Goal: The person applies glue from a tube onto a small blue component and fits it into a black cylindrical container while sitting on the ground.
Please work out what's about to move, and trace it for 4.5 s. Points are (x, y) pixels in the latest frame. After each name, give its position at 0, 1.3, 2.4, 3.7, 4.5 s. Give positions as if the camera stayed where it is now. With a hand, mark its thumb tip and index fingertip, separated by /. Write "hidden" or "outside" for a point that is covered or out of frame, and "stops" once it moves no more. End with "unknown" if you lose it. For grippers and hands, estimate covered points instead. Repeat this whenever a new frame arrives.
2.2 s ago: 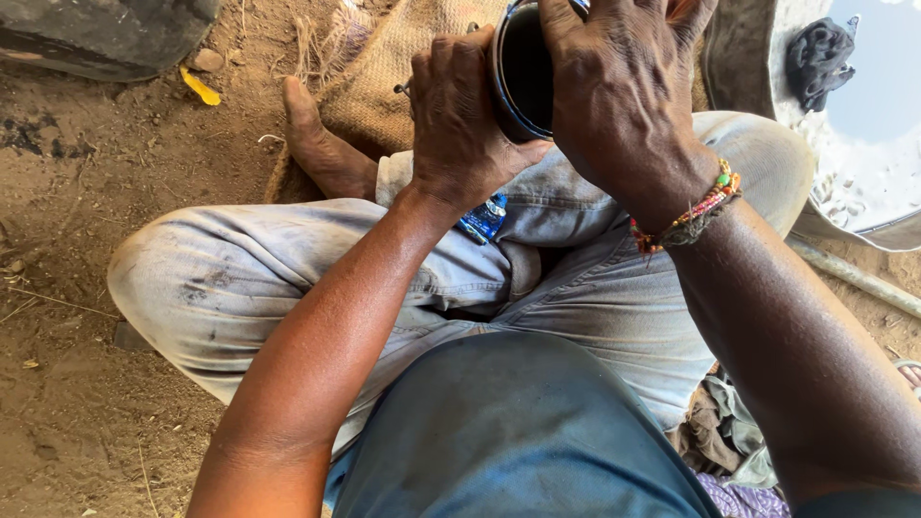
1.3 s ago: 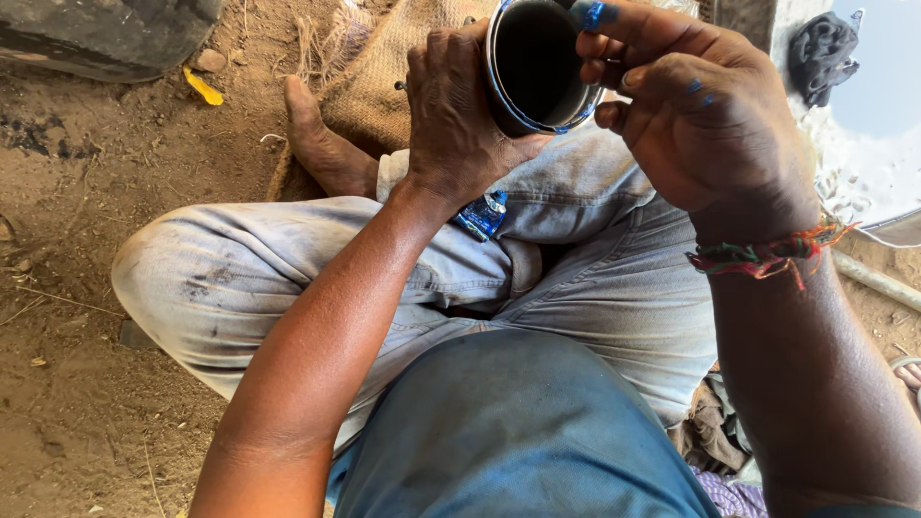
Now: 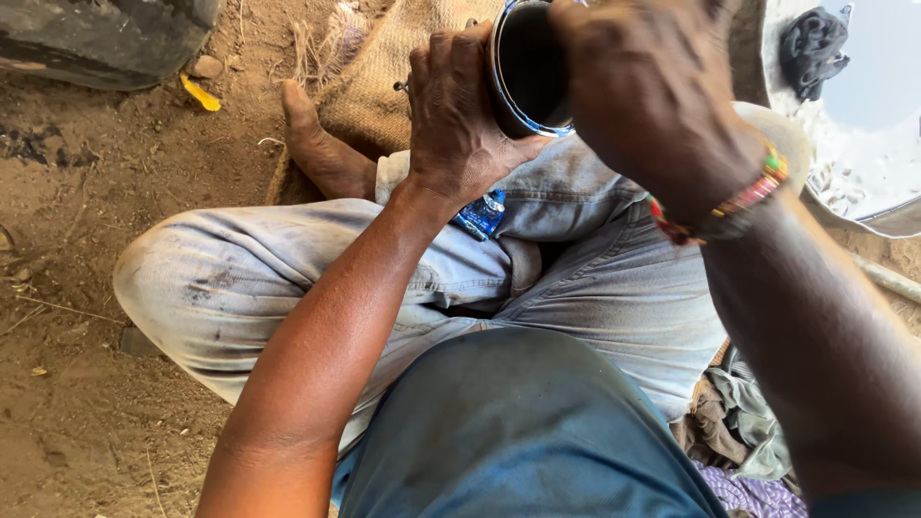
black metal cylinder with blue-coated rim: (535, 72) (533, 61) (533, 66) (516, 55) (504, 72)
left hand: (566, 128)/(496, 27) (542, 104)/(504, 30) (542, 117)/(498, 28) (532, 129)/(451, 22) (512, 157)/(478, 27)
right hand: (588, 37)/(567, 35) (441, 166)/(508, 29) (535, 119)/(526, 53) outside (612, 200)/(643, 41)

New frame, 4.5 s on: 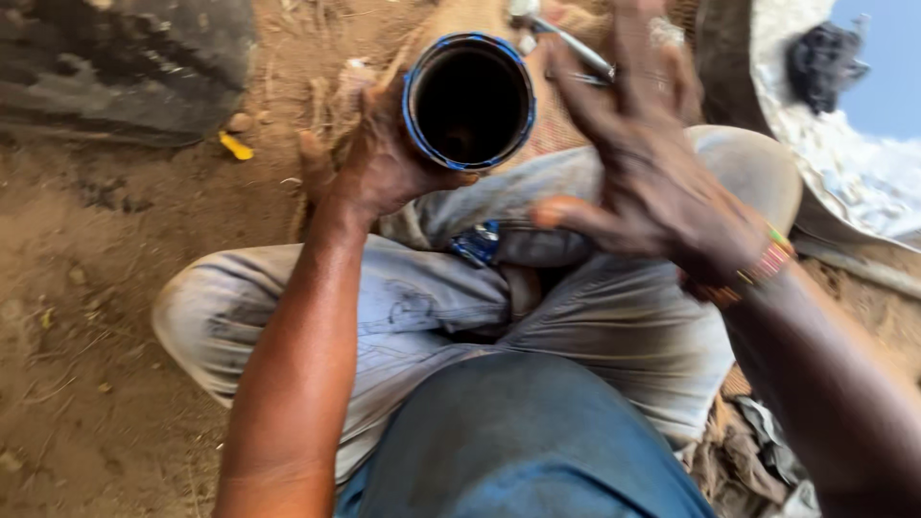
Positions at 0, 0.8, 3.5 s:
black metal cylinder with blue-coated rim: (468, 105) (465, 100) (465, 76)
right hand: (552, 217)/(572, 70) (434, 194)/(441, 57) (771, 387)/(824, 378)

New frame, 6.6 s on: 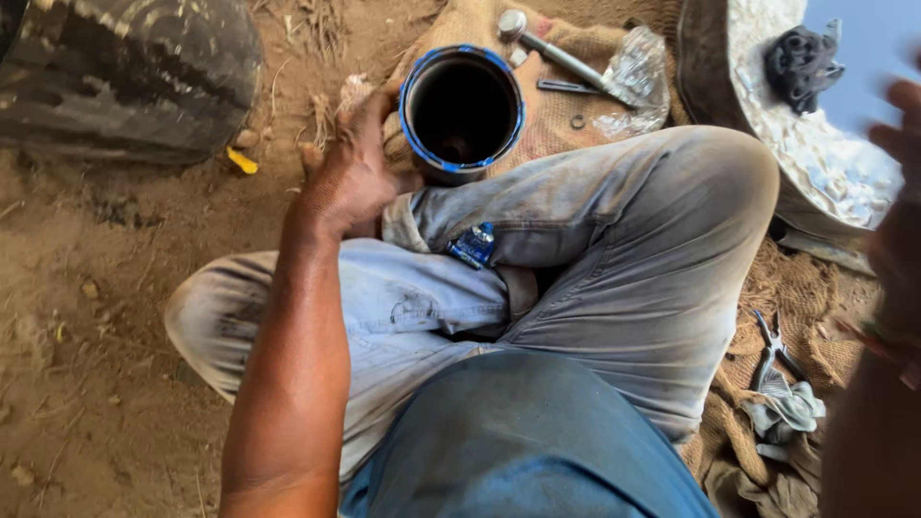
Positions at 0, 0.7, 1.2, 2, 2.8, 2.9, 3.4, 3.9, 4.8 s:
thin black rubber sealing ring: hidden (429, 172) (460, 270) (442, 305) (453, 232) (454, 232) (445, 261) (451, 277) (491, 323)
left hand: (414, 180)/(391, 88) (405, 184)/(402, 161) (452, 278)/(444, 286) (425, 245)/(417, 243) (394, 259)/(412, 239) (392, 269)/(411, 235) (430, 304)/(446, 286) (410, 325)/(372, 307) (459, 374)/(461, 373)

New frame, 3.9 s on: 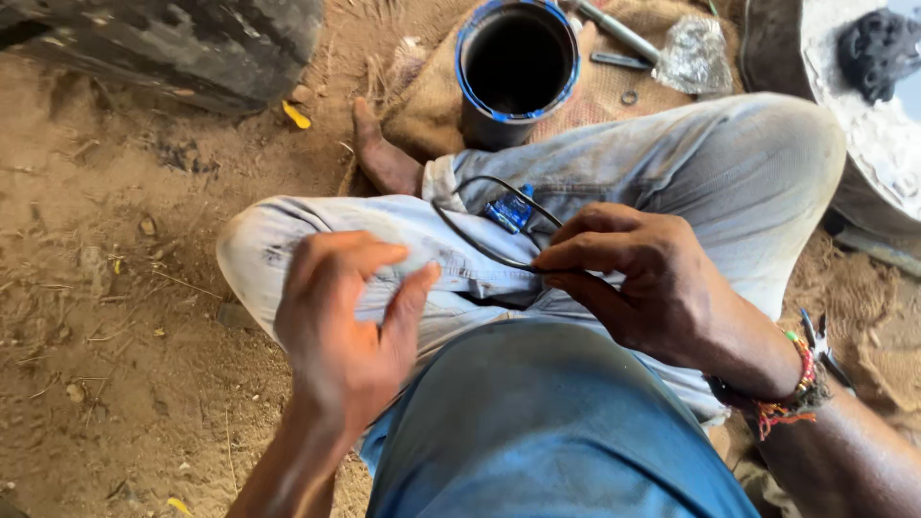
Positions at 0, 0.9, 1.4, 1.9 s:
thin black rubber sealing ring: (497, 223) (532, 274) (556, 296) (554, 267)
left hand: (455, 262)/(420, 240) (496, 320)/(498, 319) (539, 337)/(532, 314) (534, 316)/(505, 313)
right hand: (552, 284)/(540, 268) (564, 305)/(618, 291) (587, 331)/(619, 311) (612, 240)/(618, 248)

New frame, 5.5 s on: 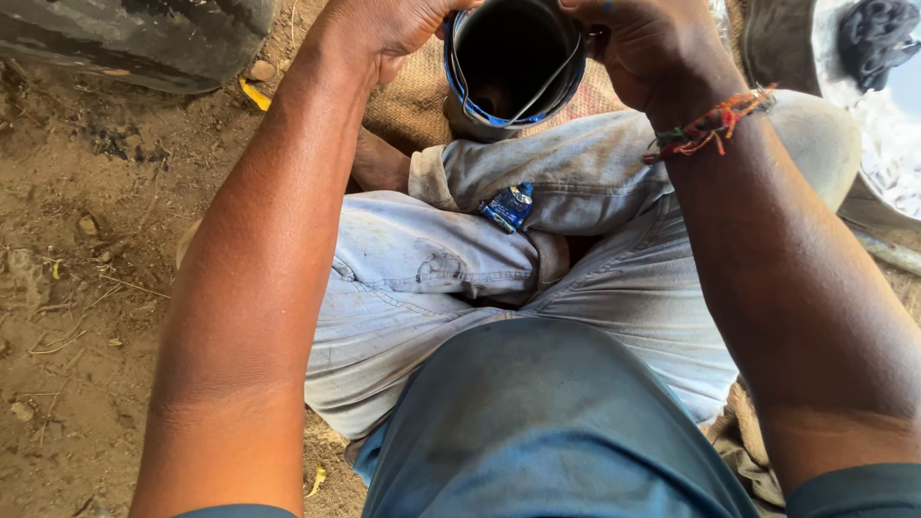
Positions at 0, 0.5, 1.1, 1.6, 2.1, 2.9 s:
thin black rubber sealing ring: (514, 60) (524, 56) (519, 55) (520, 55) (521, 54) (513, 32)
right hand: outside outside/(579, 15) (574, 27)/(561, 0) (578, 35)/(568, 7) (575, 43)/(565, 1) (490, 139)/(487, 110)

